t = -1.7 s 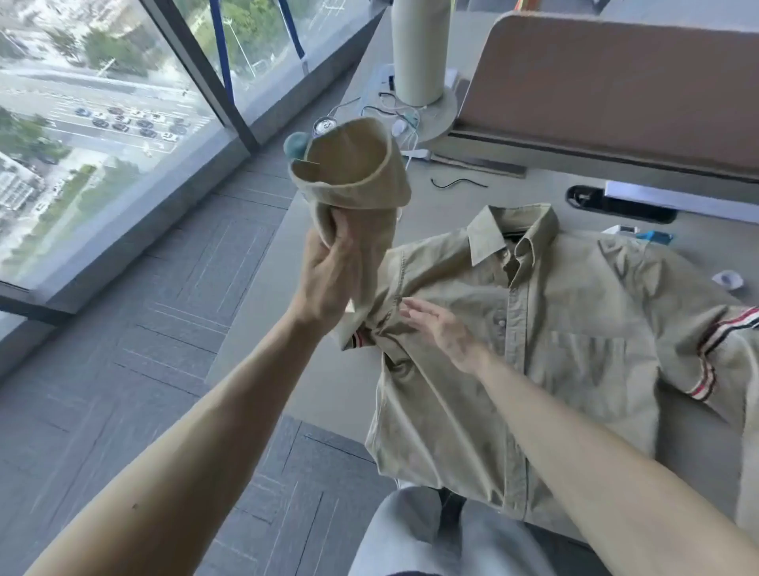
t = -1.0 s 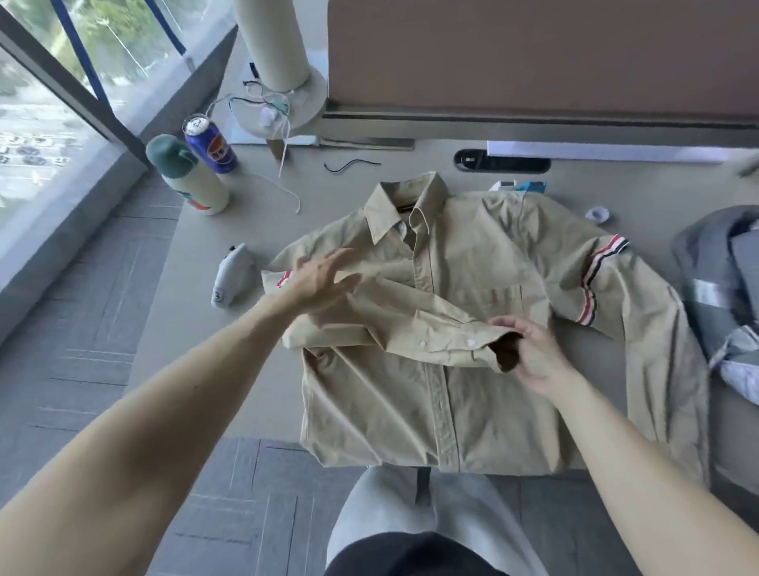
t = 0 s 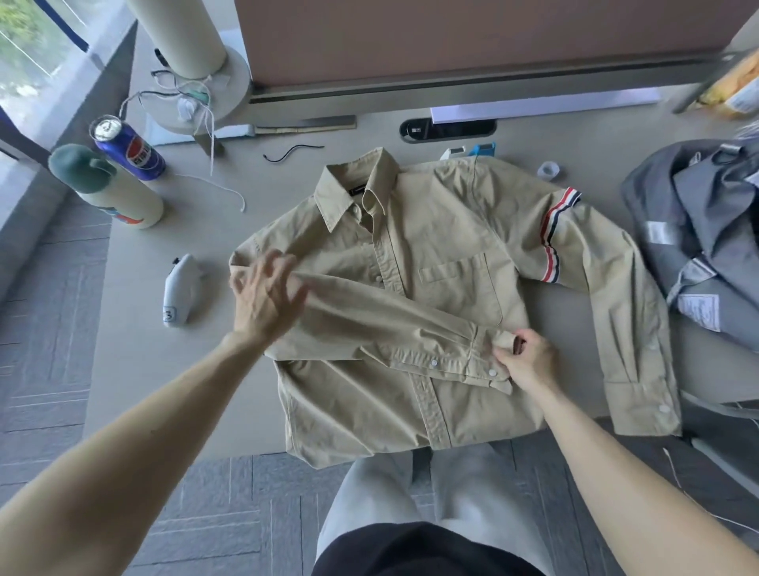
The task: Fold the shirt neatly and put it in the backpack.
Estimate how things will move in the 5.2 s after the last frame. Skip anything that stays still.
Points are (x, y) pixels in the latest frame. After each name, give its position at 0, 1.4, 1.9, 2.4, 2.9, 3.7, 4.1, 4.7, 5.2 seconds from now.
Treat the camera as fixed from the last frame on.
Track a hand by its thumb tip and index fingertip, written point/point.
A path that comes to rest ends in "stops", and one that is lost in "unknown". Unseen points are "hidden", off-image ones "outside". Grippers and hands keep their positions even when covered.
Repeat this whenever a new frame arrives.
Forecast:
beige button-up shirt: (406, 309) (481, 319) (575, 352) (458, 331) (413, 320) (398, 316) (396, 314) (388, 318) (395, 327)
left hand: (308, 287)/(298, 264) outside/(674, 297) (650, 147)/(677, 179) (450, 275)/(434, 255) (367, 416)/(360, 412) (369, 394)/(338, 384) (362, 408)/(343, 399) (339, 437)/(304, 420) (323, 444)/(313, 462)
right hand: (492, 355)/(502, 344) (721, 289)/(735, 305) (647, 254)/(640, 233) (538, 263)/(536, 217) (509, 297)/(467, 272) (480, 323)/(455, 290) (451, 333)/(444, 302) (419, 390)/(419, 339) (502, 392)/(530, 385)

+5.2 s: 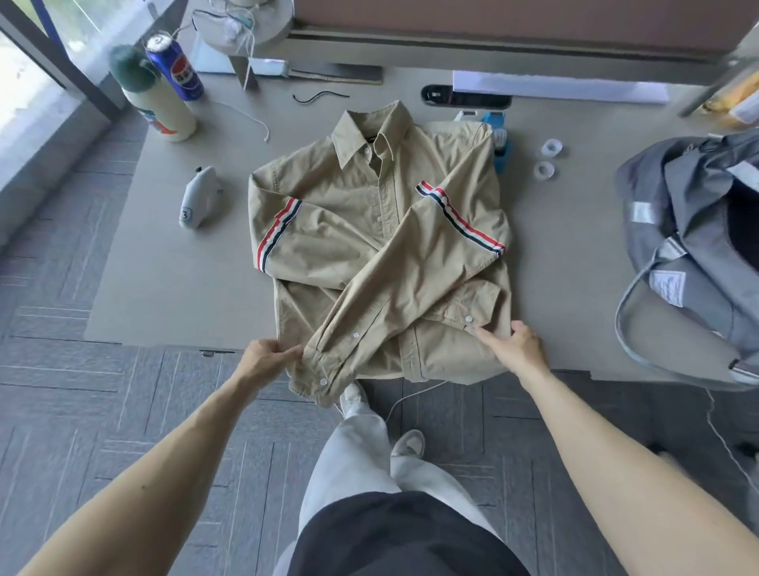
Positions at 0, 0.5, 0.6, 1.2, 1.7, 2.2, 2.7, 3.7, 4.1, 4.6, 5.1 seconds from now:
beige button-up shirt: (385, 255) (391, 286) (390, 290) (407, 334) (420, 312) (382, 220) (382, 213) (381, 205) (383, 210) (384, 213) (394, 225)
left hand: (303, 349)/(292, 364) (317, 408)/(312, 413) (307, 403)/(313, 417) (310, 416)/(297, 355) (259, 322)/(287, 282) (267, 196)/(265, 202) (270, 191)/(253, 191) (294, 161)/(286, 149) (405, 149)/(399, 139) (423, 165)/(413, 157) (426, 216)/(416, 190)
right hand: (472, 328)/(501, 332) (488, 388)/(502, 388) (495, 384)/(506, 395) (529, 374)/(513, 349) (565, 291)/(547, 292) (516, 161)/(514, 166) (490, 165)/(505, 169) (461, 154)/(472, 154) (490, 143)/(514, 134) (485, 186)/(516, 191) (492, 253)/(512, 259)

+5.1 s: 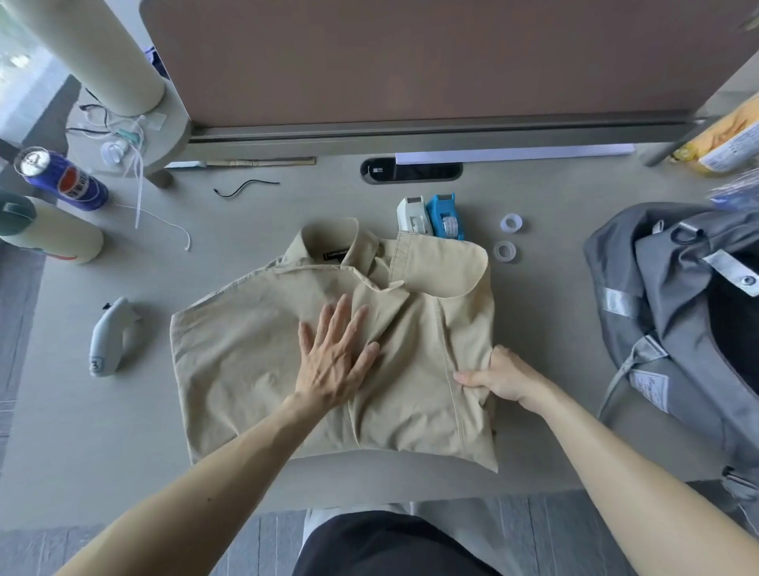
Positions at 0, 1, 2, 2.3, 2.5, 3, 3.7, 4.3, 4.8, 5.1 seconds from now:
beige button-up shirt: (338, 356) (350, 363) (328, 382) (259, 391) (245, 385) (252, 370) (258, 372) (383, 388) (732, 465) outside
left hand: (372, 345)/(361, 307) (400, 380)/(387, 342) (359, 355)/(352, 328) (205, 332)/(271, 332) (129, 342)/(203, 348) (205, 381)/(188, 374) (227, 397)/(228, 362) (341, 383)/(341, 385) (707, 494)/(694, 423) outside
right hand: (453, 378)/(476, 381) (456, 356)/(463, 365) (420, 384)/(427, 362) (265, 377)/(267, 345) (201, 392)/(208, 358) (243, 412)/(245, 361) (253, 396)/(265, 352) (475, 374)/(450, 369) outside outside

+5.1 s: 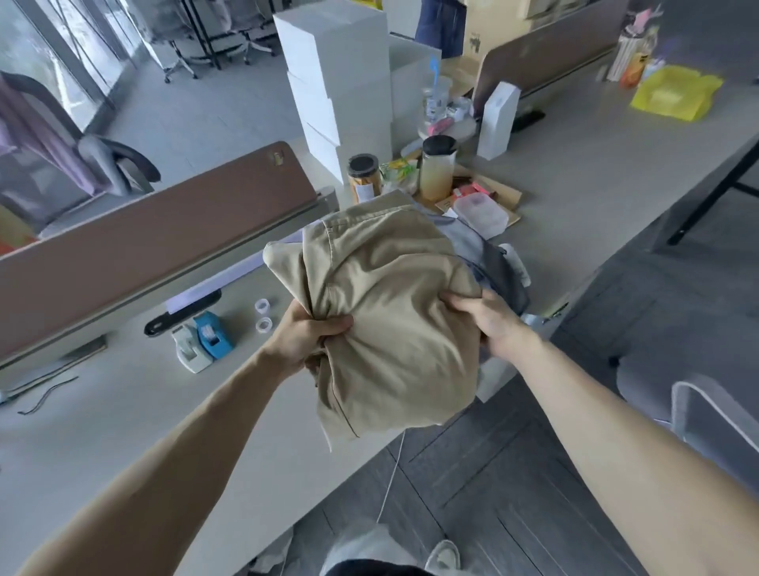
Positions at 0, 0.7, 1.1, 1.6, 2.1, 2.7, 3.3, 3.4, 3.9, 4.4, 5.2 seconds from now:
beige button-up shirt: (389, 321) (428, 264) (420, 237) (433, 269) (453, 273) (431, 292) (437, 287) (437, 288) (437, 296) (436, 296) (430, 306)
gray backpack: (492, 267) (492, 267) (492, 267) (492, 267) (492, 267) (492, 267) (429, 287) (429, 286) (432, 273) (427, 278) (417, 287)
left hand: (353, 327)/(350, 300) (411, 261)/(396, 256) (409, 246)/(389, 244) (424, 270)/(424, 290) (429, 268)/(438, 278) (412, 305)/(376, 311) (423, 252)/(407, 226) (415, 252)/(408, 240) (427, 272)/(416, 253) (414, 268)/(393, 259) (373, 314)/(363, 319)
right hand: (439, 296)/(434, 291) (448, 235)/(455, 221) (443, 214)/(439, 205) (444, 249)/(439, 258) (465, 256)/(466, 258) (449, 275)/(461, 272) (441, 254)/(434, 254) (440, 250)/(428, 247) (426, 200)/(417, 195) (433, 268)/(416, 264) (403, 313)/(384, 305)

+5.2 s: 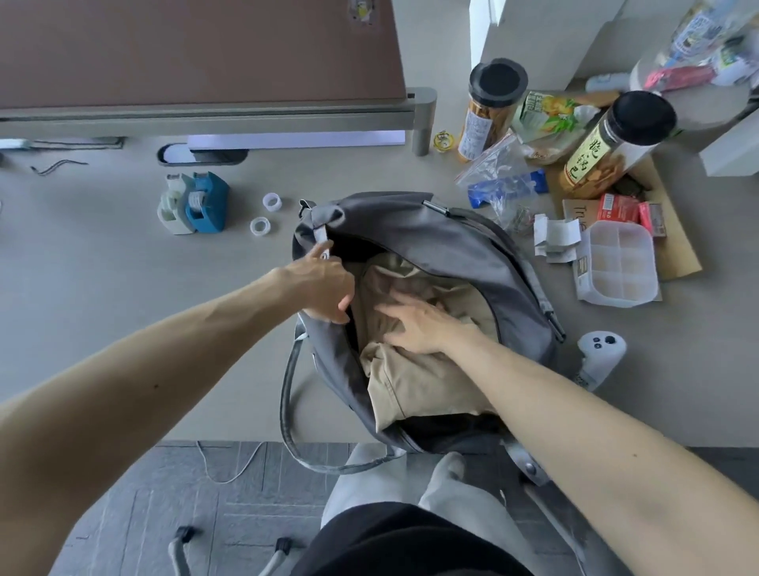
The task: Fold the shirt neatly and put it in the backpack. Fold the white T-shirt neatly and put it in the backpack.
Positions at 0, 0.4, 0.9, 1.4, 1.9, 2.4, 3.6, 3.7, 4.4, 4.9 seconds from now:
beige button-up shirt: (421, 350) (425, 344) (447, 361) (432, 350) (421, 323) (402, 328) stops
gray backpack: (421, 321) (427, 330) (431, 342) (422, 328) (427, 312) (397, 321) stops
left hand: (346, 317)/(335, 310) (355, 402)/(347, 392) (428, 384)/(418, 372) (482, 400)/(474, 348) (449, 360)/(452, 322) (397, 408)/(384, 401) (436, 392)/(420, 387) (479, 399)/(465, 397) outside unknown
right hand: (385, 335)/(379, 303) (403, 398)/(388, 371) (509, 359)/(501, 361) (553, 405)/(536, 389) (539, 395)/(519, 386) (478, 402)/(439, 377) (480, 371)/(487, 401) (534, 406)/(533, 430) unknown

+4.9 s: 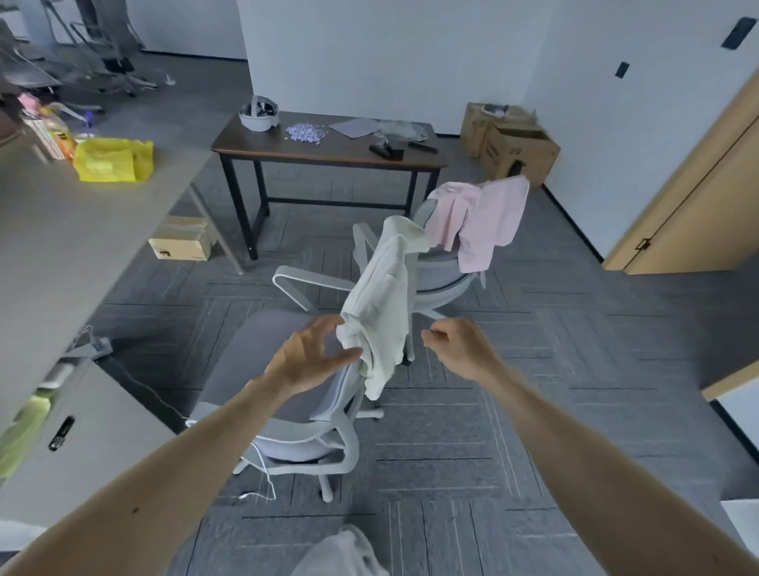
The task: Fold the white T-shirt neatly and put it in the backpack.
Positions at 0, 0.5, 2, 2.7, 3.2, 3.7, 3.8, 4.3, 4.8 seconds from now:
white Snoopy T-shirt: (382, 299) (388, 298) (169, 358) hidden hidden hidden hidden hidden hidden
left hand: (360, 353)/(347, 326) (384, 341)/(383, 330) outside unknown
right hand: (426, 333)/(447, 351) (414, 311)/(409, 316) outside unknown

